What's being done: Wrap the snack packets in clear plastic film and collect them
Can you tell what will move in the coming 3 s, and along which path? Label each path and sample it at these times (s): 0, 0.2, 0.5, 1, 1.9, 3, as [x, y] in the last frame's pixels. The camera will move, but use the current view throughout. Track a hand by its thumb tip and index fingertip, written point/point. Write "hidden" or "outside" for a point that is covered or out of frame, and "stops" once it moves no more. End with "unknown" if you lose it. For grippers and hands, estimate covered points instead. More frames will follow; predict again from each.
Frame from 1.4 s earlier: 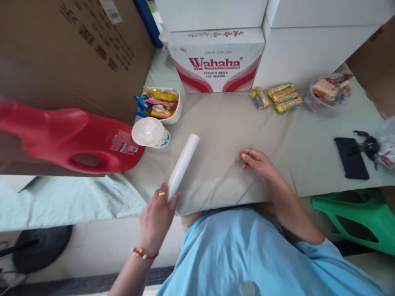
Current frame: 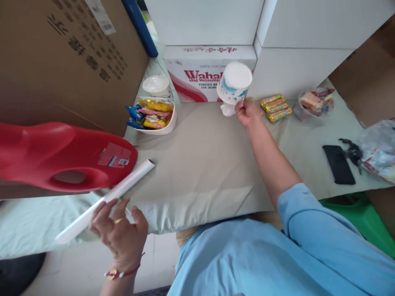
white paper cup with blue print: [235, 83] [233, 90] [254, 77] [250, 140] [339, 81] [334, 79]
crumpled white tissue: hidden hidden [196, 124] [196, 124] [196, 124] [232, 111]
crumpled white tissue: hidden hidden [209, 113] [209, 113] [209, 113] [227, 100]
folded white tissue wad: [228, 109] [231, 112] [241, 102] stops
left hand: [137, 207]/[131, 194] [142, 206]/[139, 197] [156, 200]/[155, 194] [196, 187]/[200, 184] [179, 174]/[179, 170] [226, 125]/[224, 112]
right hand: [237, 99]/[243, 98] [241, 95]/[246, 95] [251, 95]/[256, 99] [260, 160]/[251, 160] [340, 89]/[332, 85] [290, 173]/[286, 171]

